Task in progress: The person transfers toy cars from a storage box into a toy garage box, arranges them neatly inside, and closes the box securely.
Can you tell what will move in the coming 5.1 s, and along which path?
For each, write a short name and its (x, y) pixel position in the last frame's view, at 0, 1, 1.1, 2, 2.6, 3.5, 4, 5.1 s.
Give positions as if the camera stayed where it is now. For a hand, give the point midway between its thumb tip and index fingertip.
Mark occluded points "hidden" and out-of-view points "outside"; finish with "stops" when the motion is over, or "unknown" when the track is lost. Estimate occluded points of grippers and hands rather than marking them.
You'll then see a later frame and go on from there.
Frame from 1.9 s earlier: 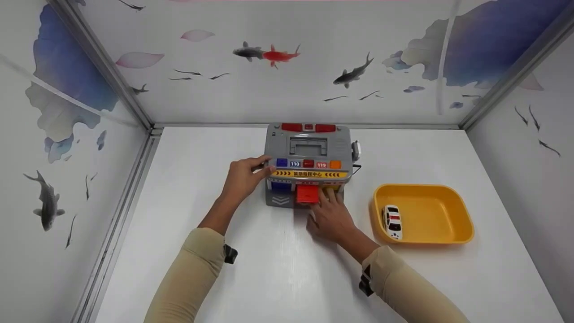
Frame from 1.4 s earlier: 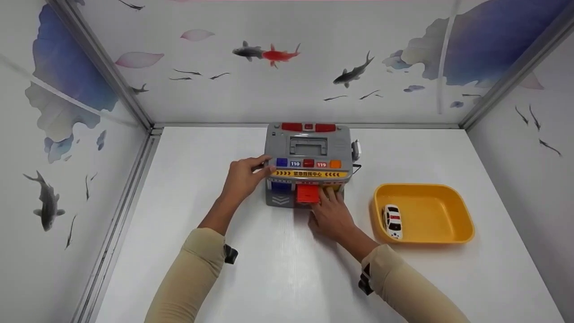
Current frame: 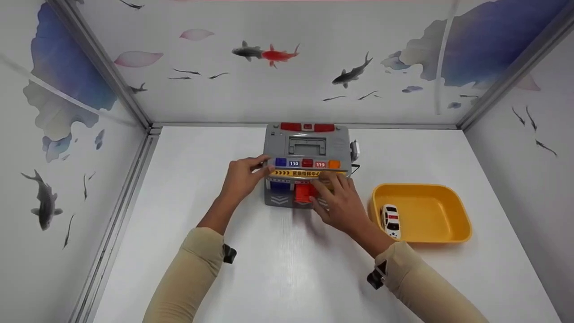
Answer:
right hand: (315, 191) (309, 186) (309, 185) (308, 183) (309, 181) (311, 180) (309, 181) (286, 183)

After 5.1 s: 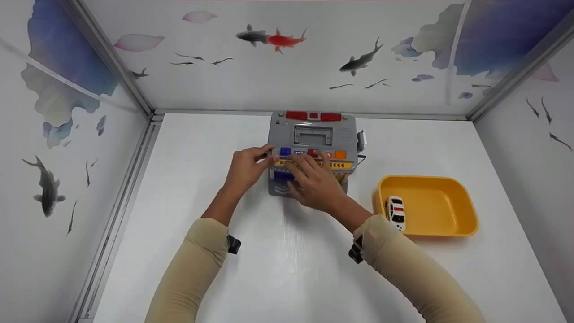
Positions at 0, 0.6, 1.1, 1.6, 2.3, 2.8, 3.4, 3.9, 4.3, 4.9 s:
right hand: (291, 174) (285, 170) (287, 169) (288, 170) (317, 192) (358, 202) (389, 210) stops

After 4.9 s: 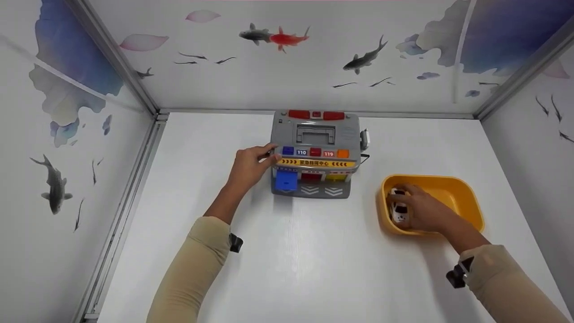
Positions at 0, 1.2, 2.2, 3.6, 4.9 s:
white toy car: (399, 207) (389, 203) (356, 212) (290, 209) (284, 199)
right hand: (393, 213) (381, 210) (351, 221) (289, 215) (287, 201)

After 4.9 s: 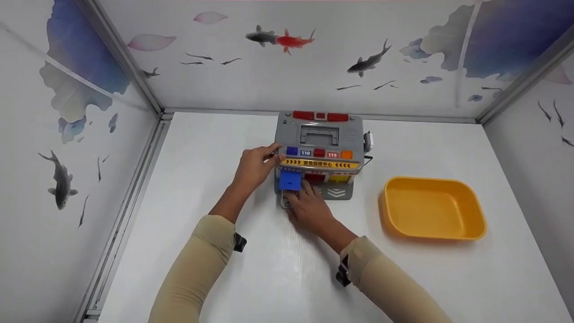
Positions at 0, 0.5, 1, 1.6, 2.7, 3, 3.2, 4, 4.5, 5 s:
right hand: (290, 201) (291, 196) (291, 196) (295, 196) (297, 197) (297, 194) (298, 194) (313, 196) (294, 176) (294, 173)

